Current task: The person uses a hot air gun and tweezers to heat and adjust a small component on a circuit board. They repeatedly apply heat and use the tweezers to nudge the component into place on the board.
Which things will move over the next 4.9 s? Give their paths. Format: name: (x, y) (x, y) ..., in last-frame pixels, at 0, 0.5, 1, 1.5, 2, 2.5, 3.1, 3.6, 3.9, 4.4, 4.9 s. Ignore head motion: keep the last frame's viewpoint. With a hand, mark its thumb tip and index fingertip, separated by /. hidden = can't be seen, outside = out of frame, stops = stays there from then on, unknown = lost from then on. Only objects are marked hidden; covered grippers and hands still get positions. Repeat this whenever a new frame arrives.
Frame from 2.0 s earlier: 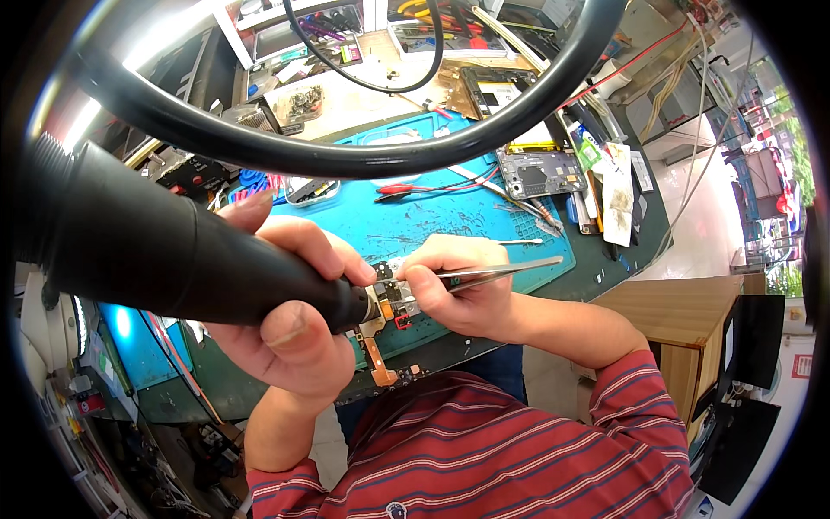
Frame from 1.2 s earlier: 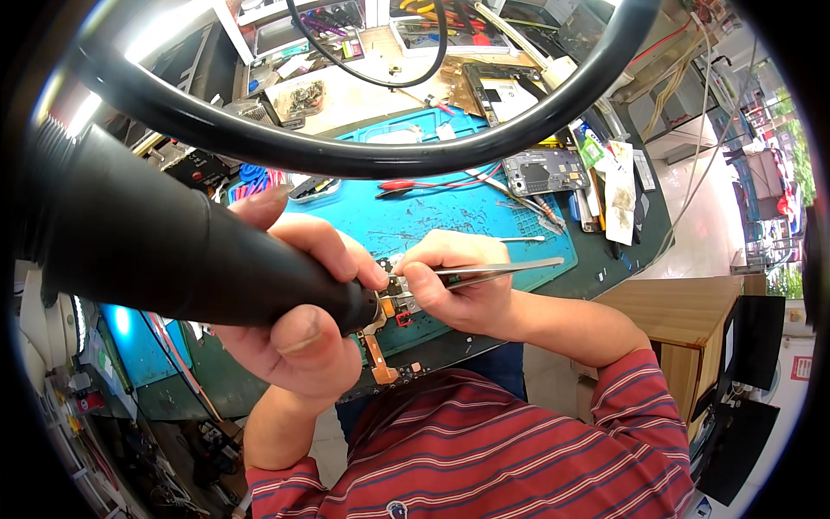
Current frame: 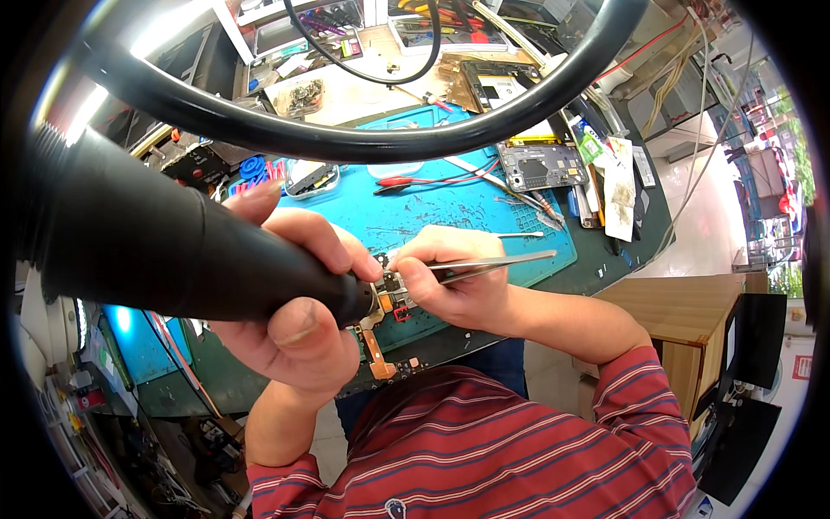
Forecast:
black hot air gun: (195, 253) (185, 255) (184, 259) (185, 259) (182, 263) (181, 264) (178, 265) (176, 266) (174, 268) hidden hidden
left hand: (297, 331)/(245, 169) (275, 334)/(235, 173) (268, 332)/(234, 173) (258, 338)/(239, 171) stops

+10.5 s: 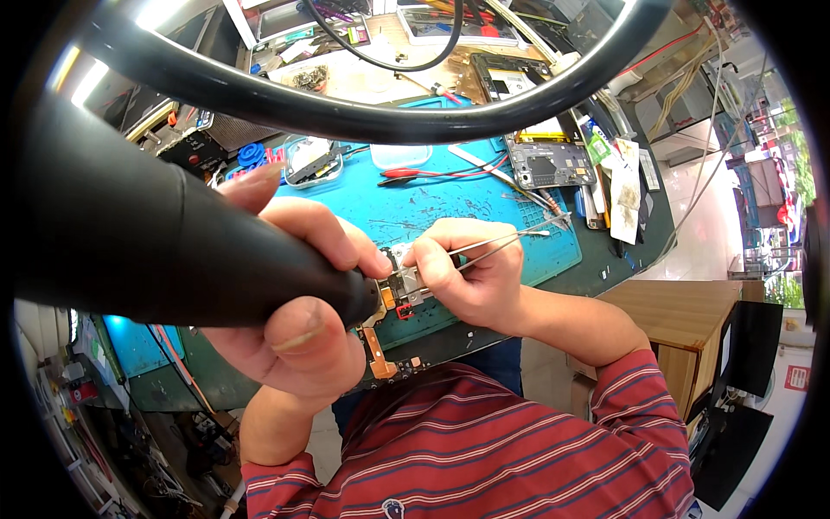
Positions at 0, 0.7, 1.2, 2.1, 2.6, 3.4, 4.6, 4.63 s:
black hot air gun: (175, 247) (184, 235) (181, 235) (176, 235) (177, 246) (173, 235) (172, 227) (167, 231)

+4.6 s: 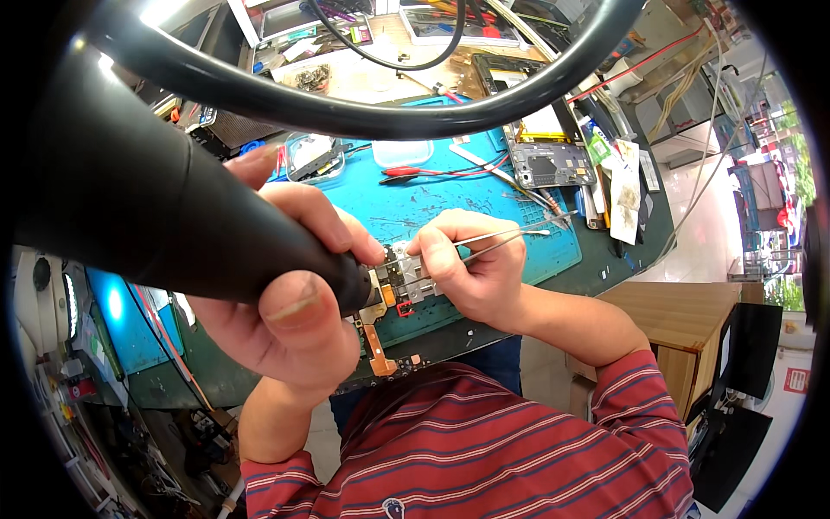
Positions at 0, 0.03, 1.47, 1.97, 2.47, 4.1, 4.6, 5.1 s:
left hand: (264, 302)/(251, 143) (261, 308)/(252, 144) (283, 309)/(267, 146) (266, 299)/(258, 140) (271, 304)/(258, 143) (281, 302)/(254, 148) (284, 305)/(252, 148) (260, 301)/(249, 146)

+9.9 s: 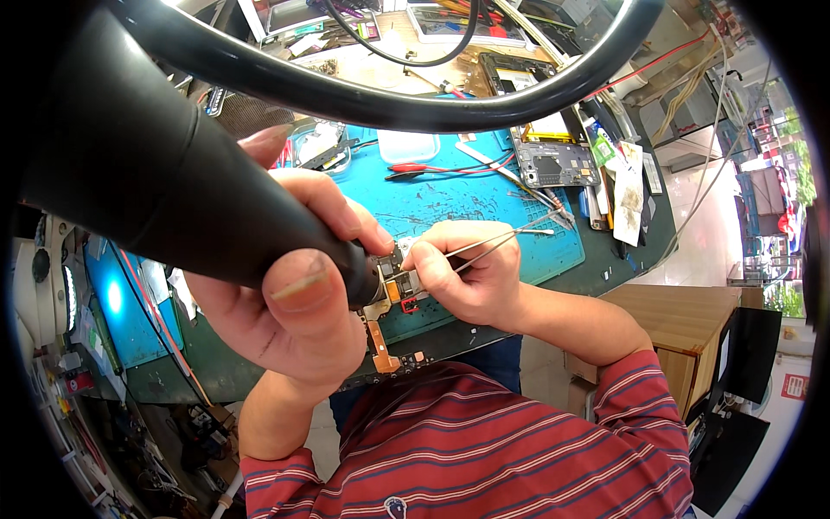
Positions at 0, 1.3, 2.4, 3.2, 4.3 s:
black hot air gun: (179, 191) (187, 194) (184, 191) (186, 184) (200, 174)
metal tweezers: (471, 250) (483, 250) (486, 251) (489, 269) (491, 270)
left hand: (274, 284)/(259, 128) (295, 297)/(267, 132) (293, 306)/(257, 145) (292, 294)/(265, 138) (282, 285)/(266, 131)
right hand: (416, 254)/(414, 259) (424, 247)/(421, 255) (447, 267)/(435, 247) (435, 285)/(427, 264) (433, 284)/(429, 267)

